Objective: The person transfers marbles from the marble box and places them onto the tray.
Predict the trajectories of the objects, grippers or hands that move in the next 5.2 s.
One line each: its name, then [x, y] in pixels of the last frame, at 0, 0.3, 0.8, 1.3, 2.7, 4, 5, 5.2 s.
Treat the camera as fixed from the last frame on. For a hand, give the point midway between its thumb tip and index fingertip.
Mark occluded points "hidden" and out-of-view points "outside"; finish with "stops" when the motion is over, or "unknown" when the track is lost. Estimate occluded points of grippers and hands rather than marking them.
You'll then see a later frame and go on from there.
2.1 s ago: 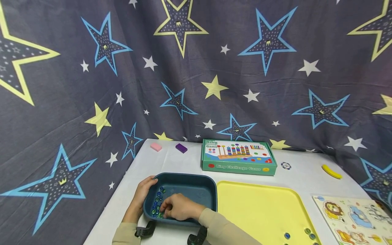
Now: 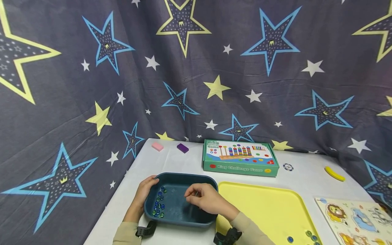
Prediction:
green glass marble: [185, 204] [198, 196] [224, 181] [236, 183] [295, 232] stops
right hand: [192, 199] [208, 187] [228, 182] [240, 184] [235, 190] [177, 195] [166, 218] [167, 220]

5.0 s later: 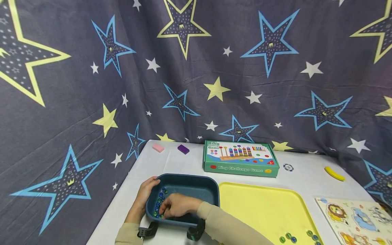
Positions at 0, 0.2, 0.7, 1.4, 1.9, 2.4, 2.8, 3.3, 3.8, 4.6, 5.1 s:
green glass marble: hidden hidden [163, 214] [206, 195] [228, 186] [227, 196] [227, 196] [242, 209] [275, 237] stops
right hand: [168, 218] [169, 219] [169, 218] [208, 187] [233, 188] [232, 195] [232, 194] [222, 185] [192, 196] [175, 213] [173, 220]

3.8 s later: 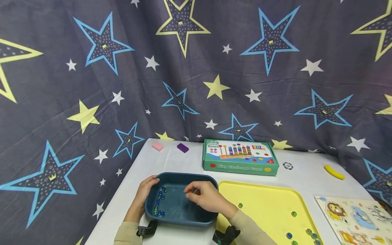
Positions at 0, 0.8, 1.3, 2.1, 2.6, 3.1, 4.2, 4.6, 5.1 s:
green glass marble: hidden hidden hidden [162, 216] [163, 216] [181, 207] [233, 182] [235, 189] [230, 195]
right hand: [191, 195] [174, 213] [171, 220] [170, 218] [170, 220] [186, 207] [237, 183] [241, 190] [236, 194]

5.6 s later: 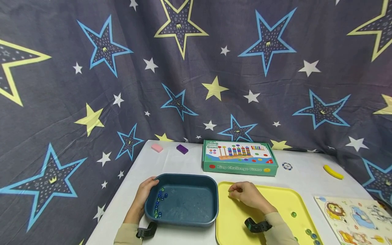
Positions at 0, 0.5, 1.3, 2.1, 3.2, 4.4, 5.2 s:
green glass marble: [230, 195] [247, 207] [291, 235] [291, 235] [291, 235] hidden hidden
blue-green glass marble: hidden hidden hidden hidden [159, 217] [220, 185] [227, 196]
right hand: [236, 194] [231, 184] [191, 199] [171, 214] [167, 220] [225, 186] [233, 196]

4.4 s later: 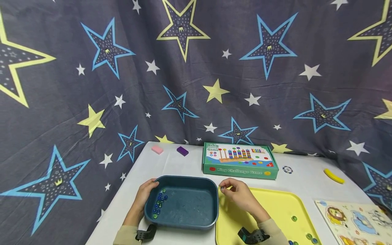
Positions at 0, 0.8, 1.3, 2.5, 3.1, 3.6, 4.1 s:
blue-green glass marble: [221, 189] [228, 199] [230, 198] [268, 218] stops
right hand: [226, 189] [233, 199] [235, 194] [175, 211] [166, 219] [160, 221] [161, 221]

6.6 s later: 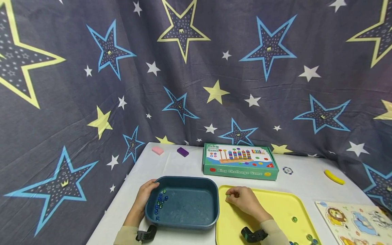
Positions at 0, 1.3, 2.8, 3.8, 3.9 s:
green glass marble: [228, 197] [311, 234] stops
blue glass marble: [157, 218] [157, 218] [157, 218] [209, 188] [213, 187]
right hand: [232, 197] [172, 210] [165, 222] [215, 189] [219, 188]

